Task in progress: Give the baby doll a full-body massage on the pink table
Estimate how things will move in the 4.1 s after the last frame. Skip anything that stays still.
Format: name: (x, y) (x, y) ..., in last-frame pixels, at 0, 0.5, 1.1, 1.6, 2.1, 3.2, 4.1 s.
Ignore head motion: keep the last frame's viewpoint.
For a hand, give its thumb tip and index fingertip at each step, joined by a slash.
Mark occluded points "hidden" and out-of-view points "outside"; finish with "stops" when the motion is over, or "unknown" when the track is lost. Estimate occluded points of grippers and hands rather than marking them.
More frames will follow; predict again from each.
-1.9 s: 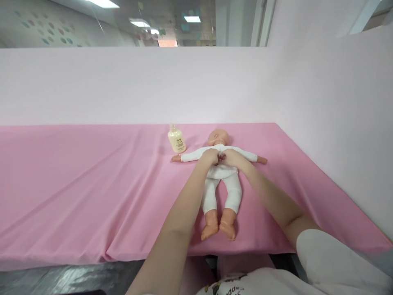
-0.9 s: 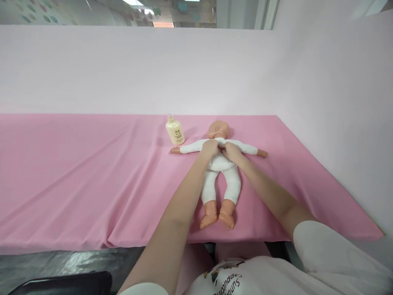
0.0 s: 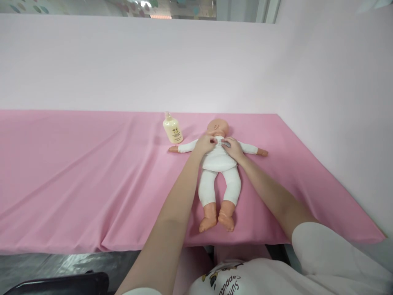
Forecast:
left hand: (213, 141)/(217, 141) (214, 145)/(217, 146) (211, 135)/(210, 134) (215, 147)/(215, 147) (213, 132)/(211, 131) (217, 136)/(216, 135) (217, 156)/(218, 156)
right hand: (223, 145)/(220, 143) (222, 133)/(221, 131) unknown

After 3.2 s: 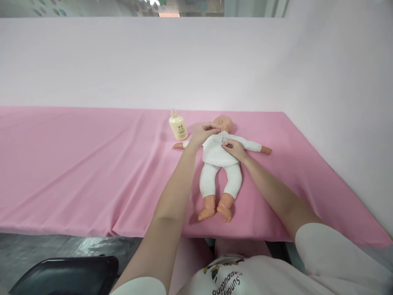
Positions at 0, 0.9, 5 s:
left hand: (220, 134)/(219, 133) (220, 154)/(220, 154) (217, 158)/(217, 156)

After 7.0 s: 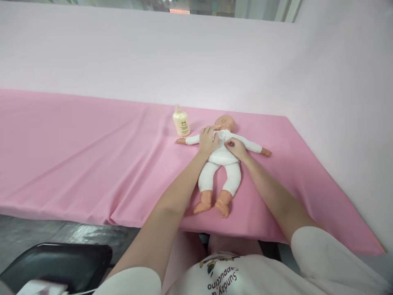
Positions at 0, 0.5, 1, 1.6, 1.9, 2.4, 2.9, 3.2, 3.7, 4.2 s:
left hand: (216, 135)/(218, 133) (218, 141)/(221, 142) (218, 140)/(221, 138) (218, 140)/(222, 136) (218, 141)/(223, 137) (216, 140)/(219, 134) (216, 141)/(220, 136) (215, 137)/(219, 137) (219, 141)/(221, 141) (218, 141)/(220, 141)
right hand: (226, 144)/(226, 146) (229, 140)/(226, 136) (229, 141)/(225, 140) (229, 140)/(226, 137) (229, 140)/(225, 138) (229, 140)/(225, 139) (230, 139)/(226, 138) (228, 142)/(225, 142) (228, 142)/(225, 142) (225, 142)/(223, 144)

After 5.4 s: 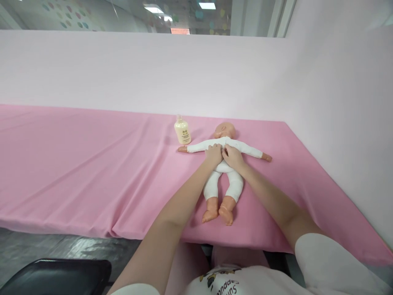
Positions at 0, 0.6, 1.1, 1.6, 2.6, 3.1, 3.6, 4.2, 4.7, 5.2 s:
left hand: (221, 151)/(220, 151) (220, 151)/(220, 151) (217, 154)/(219, 152) (218, 156)/(221, 155) (217, 149)/(220, 145) (223, 157)/(224, 158) (219, 151)/(222, 145) (222, 157)/(223, 158) (218, 151)/(219, 151) (225, 159)/(227, 159)
right hand: (223, 151)/(222, 155) (223, 153)/(222, 156) (227, 158)/(226, 156) (227, 157)/(227, 156) (226, 159)/(227, 158) (234, 147)/(231, 141) (229, 160)/(229, 160) (234, 150)/(230, 152) (233, 159)/(231, 160) (233, 158)/(231, 159)

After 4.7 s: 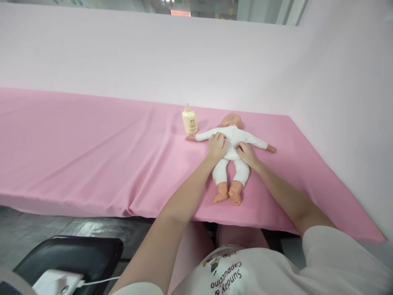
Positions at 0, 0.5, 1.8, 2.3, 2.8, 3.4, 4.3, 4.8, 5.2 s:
left hand: (224, 141)/(226, 140) (231, 149)/(233, 149) (228, 146)/(229, 149) (224, 140)/(226, 141) (230, 149)/(229, 155) (231, 145)/(228, 151) (226, 146)/(227, 151) (227, 146)/(227, 150) (229, 150)/(229, 156)

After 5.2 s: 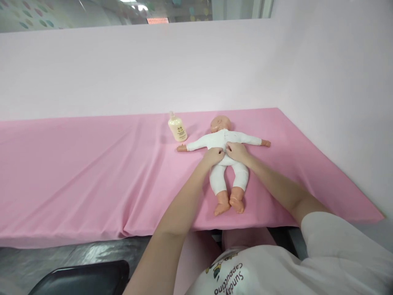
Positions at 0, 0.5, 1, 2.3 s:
left hand: (222, 152)/(222, 158) (221, 148)/(222, 154) (218, 148)/(221, 148) (219, 148)/(220, 141)
right hand: (228, 148)/(228, 151) (230, 145)/(228, 147) (231, 141)/(229, 145) (230, 144)/(225, 141)

